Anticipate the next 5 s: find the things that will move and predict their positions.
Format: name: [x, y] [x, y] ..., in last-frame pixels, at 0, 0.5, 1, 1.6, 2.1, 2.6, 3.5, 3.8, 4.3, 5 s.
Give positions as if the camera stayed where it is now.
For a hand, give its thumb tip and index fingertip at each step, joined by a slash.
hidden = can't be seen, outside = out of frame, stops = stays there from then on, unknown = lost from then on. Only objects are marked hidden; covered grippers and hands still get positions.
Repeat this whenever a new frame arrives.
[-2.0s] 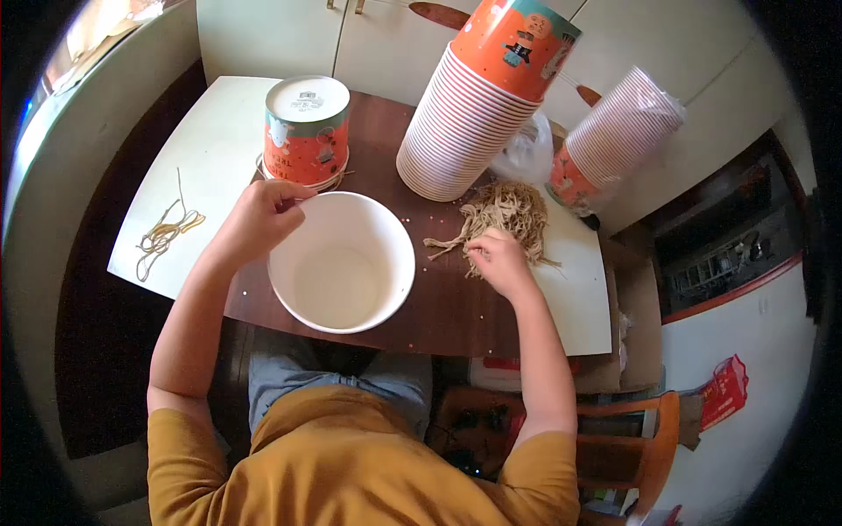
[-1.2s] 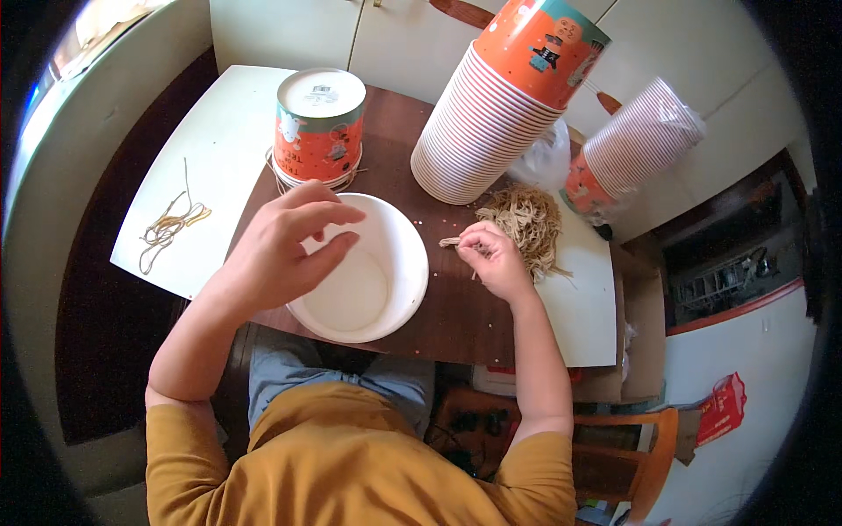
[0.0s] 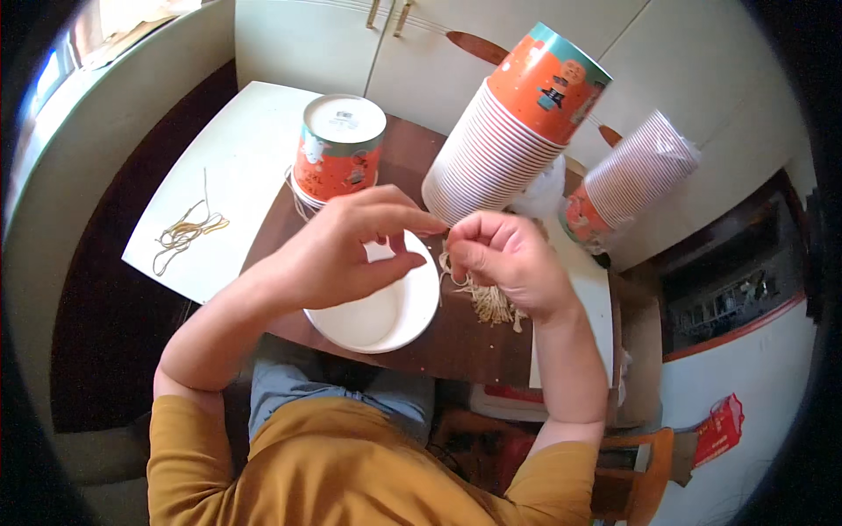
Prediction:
orange and teal paper bucket: [375, 305] [375, 305] [375, 305] [368, 291] [371, 292] [378, 294] [381, 249] [381, 252] stops
piece of beige twine: [449, 242] [406, 273] [386, 273] [328, 250] [323, 244] [325, 255] [356, 333] [342, 317] [353, 325] [352, 327]
left hand: [411, 263]/[440, 231] [388, 285]/[397, 273] [367, 283]/[371, 273] [309, 246]/[320, 241] [313, 251]/[322, 242] [317, 261]/[316, 254] [314, 267]/[321, 278] [332, 280]/[329, 267] [331, 316]/[339, 300] [332, 312]/[334, 301]
right hand: [450, 244]/[445, 246] [418, 279]/[409, 273] [389, 277]/[387, 274] [333, 251]/[336, 257] [329, 244]/[331, 254] [326, 261]/[330, 263] [379, 307]/[380, 298] [354, 319]/[352, 310] [354, 335]/[354, 311] [347, 346]/[359, 325]

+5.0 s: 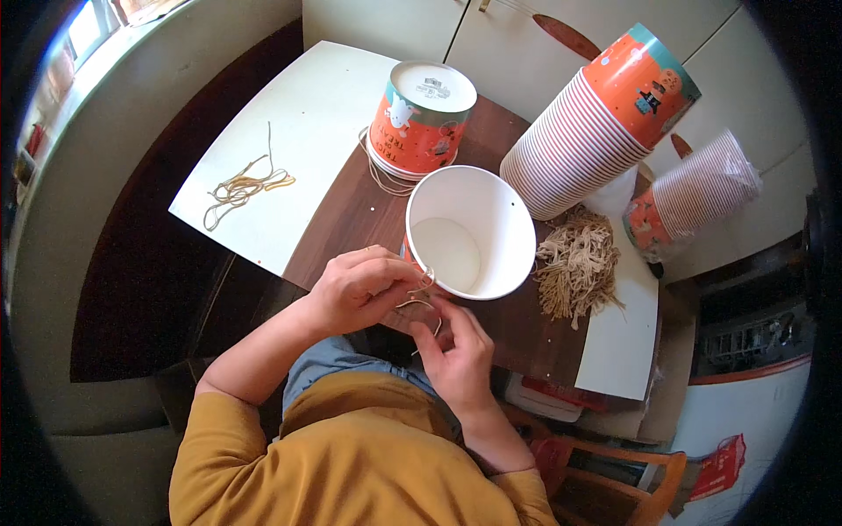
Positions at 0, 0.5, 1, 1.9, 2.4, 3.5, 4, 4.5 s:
orange and teal paper bucket: [467, 235] [464, 229] [460, 232] [457, 230] [400, 197] [377, 195] [382, 200] [382, 201]
piece of beige twine: [426, 305] [419, 289] [424, 312] [414, 289] [390, 277] [383, 282] [389, 290] [390, 290]
left hand: [408, 287]/[414, 276] [402, 288]/[409, 271] [402, 304]/[417, 283] [398, 296]/[401, 282] [387, 266]/[386, 263] [384, 275]/[383, 269] [382, 284]/[379, 279] [382, 286]/[378, 276]
right hand: [416, 324]/[432, 303] [415, 302]/[409, 309] [439, 296]/[445, 273] [423, 301]/[428, 293] [407, 280]/[401, 265] [396, 267]/[396, 258] [392, 279]/[382, 276] [402, 275]/[389, 272]

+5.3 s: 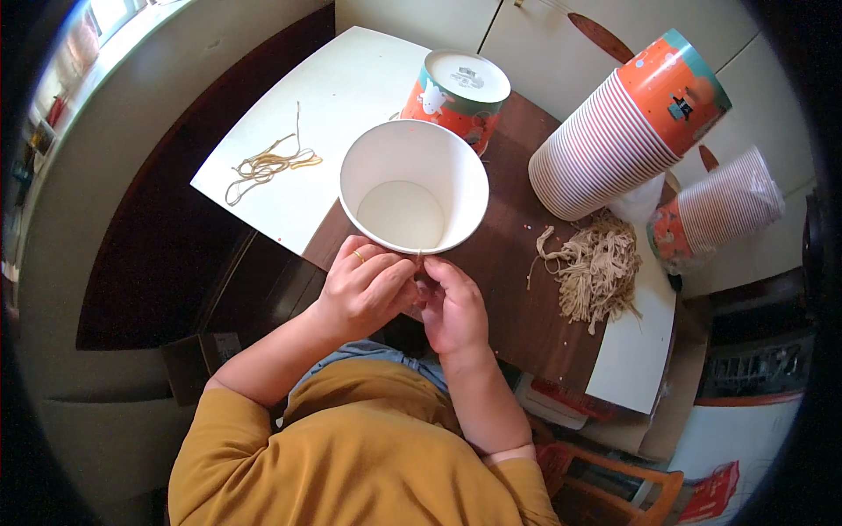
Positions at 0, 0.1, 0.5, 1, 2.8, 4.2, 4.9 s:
orange and teal paper bucket: [413, 188] [413, 188] [416, 185] [448, 193] [528, 253] [526, 264] [525, 263]
piece of beige twine: [420, 267] [419, 267] [418, 290] [418, 268] [500, 256] [522, 285] [520, 278]
left hand: [405, 276]/[412, 265] [403, 275]/[411, 267] [396, 277]/[397, 269] [408, 275]/[414, 268] [477, 226]/[480, 217] [481, 214]/[491, 208] [477, 212]/[485, 207]
right hand: [433, 261]/[419, 253] [430, 259]/[417, 254] [436, 252]/[425, 251] [429, 272]/[430, 253] [513, 270]/[513, 256] [509, 225]/[509, 231] [506, 221]/[505, 226]

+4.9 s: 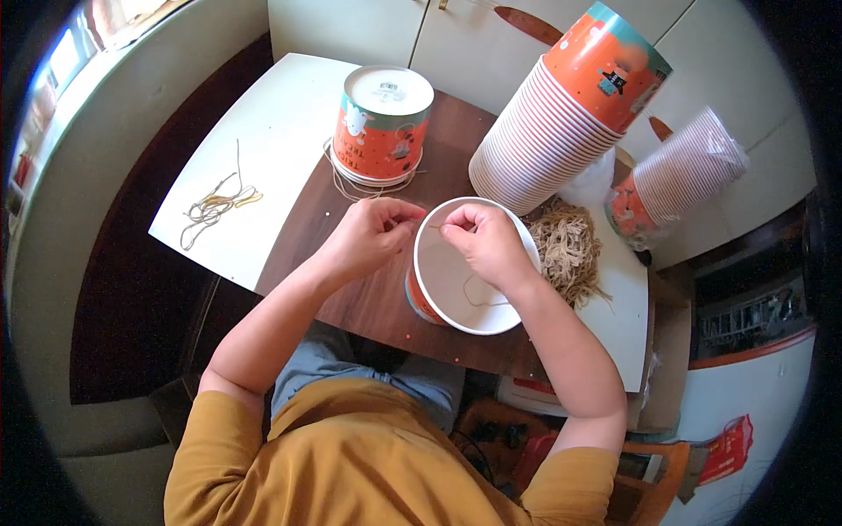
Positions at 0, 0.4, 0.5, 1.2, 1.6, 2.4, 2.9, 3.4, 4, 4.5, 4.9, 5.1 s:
orange and teal paper bucket: [470, 268] [469, 268] [470, 268] [468, 270] [457, 250] [445, 267] [450, 265] [450, 265] [437, 263] [384, 234] [382, 230] [378, 227]
piece of beige twine: [467, 284] [465, 285] [466, 286] [429, 263] [484, 247] [409, 280] [414, 289] [417, 295] [418, 297] [392, 246] [386, 238] [390, 240]
left hand: [412, 225]/[422, 219] [417, 227]/[426, 217] [416, 229]/[426, 219] [388, 259]/[390, 261] [399, 288]/[406, 293] [400, 305]/[404, 297] [402, 302]/[404, 300] [405, 313]/[404, 307] [386, 326]/[381, 319] [376, 309]/[372, 304] stops
right hand: [444, 229]/[445, 234] [439, 227]/[441, 233] [438, 228]/[440, 233] [427, 331]/[444, 262] [446, 321]/[449, 303] [451, 264]/[455, 246] [430, 318]/[429, 298] [426, 319]/[436, 315] [411, 331]/[414, 326] [394, 318]/[391, 306] [395, 305]/[383, 303] [396, 302]/[384, 298]

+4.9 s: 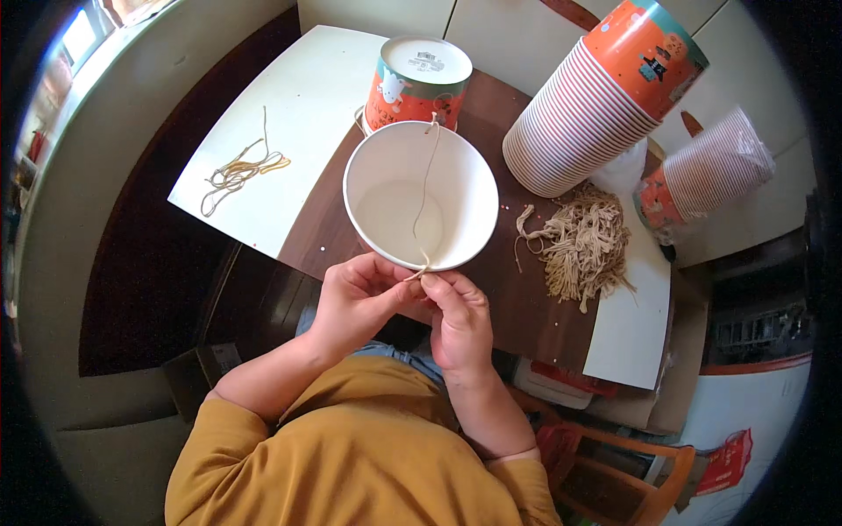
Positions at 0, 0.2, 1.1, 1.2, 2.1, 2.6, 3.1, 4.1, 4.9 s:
orange and teal paper bucket: [420, 197] [415, 194] [413, 195] [413, 196] [428, 190] [482, 212] [477, 218] [445, 210] [431, 80]
piece of beige twine: [421, 208] [425, 210] [418, 204] [416, 205] [417, 196] [512, 217] [446, 246] [435, 255] hidden
left hand: [413, 281]/[411, 275] [414, 282]/[408, 276] [407, 286]/[410, 273] [407, 286]/[407, 272] [410, 269]/[407, 266] [435, 270]/[428, 263] [408, 254]/[406, 261] [308, 159]/[342, 168] [430, 99]/[389, 28]
right hand: [429, 276]/[416, 273] [430, 274]/[417, 269] [434, 269]/[414, 266] [429, 267]/[413, 266] [436, 266]/[433, 261] [438, 272]/[449, 261] [424, 281]/[436, 275] [512, 181]/[508, 163] [438, 93]/[470, 60]

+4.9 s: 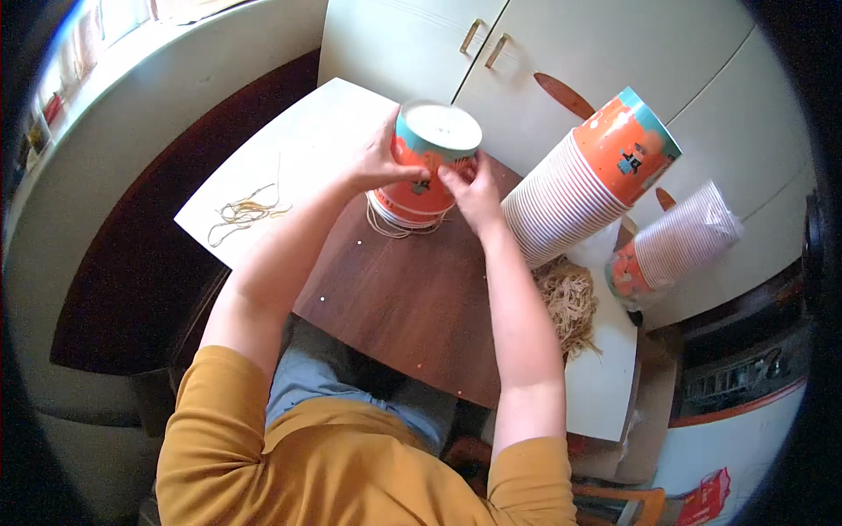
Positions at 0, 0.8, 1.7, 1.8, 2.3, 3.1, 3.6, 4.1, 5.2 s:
orange and teal paper bucket: [626, 145] [622, 138] [463, 266] [455, 271] [463, 289] [440, 294] [438, 296] [437, 293] [433, 292]
left hand: [429, 177]/[402, 103] [512, 243]/[515, 187] outside outside [414, 263]/[409, 235] [448, 234]/[441, 231] [447, 241]/[435, 237] [443, 239]/[430, 233] [437, 235]/[423, 230]
right hand: [436, 171]/[467, 141] [645, 117]/[660, 115] [501, 306]/[487, 294] [490, 310]/[476, 300] [532, 306]/[509, 304] [502, 298]/[498, 290] [500, 296]/[496, 284] [498, 293]/[493, 281] [494, 287]/[491, 283]

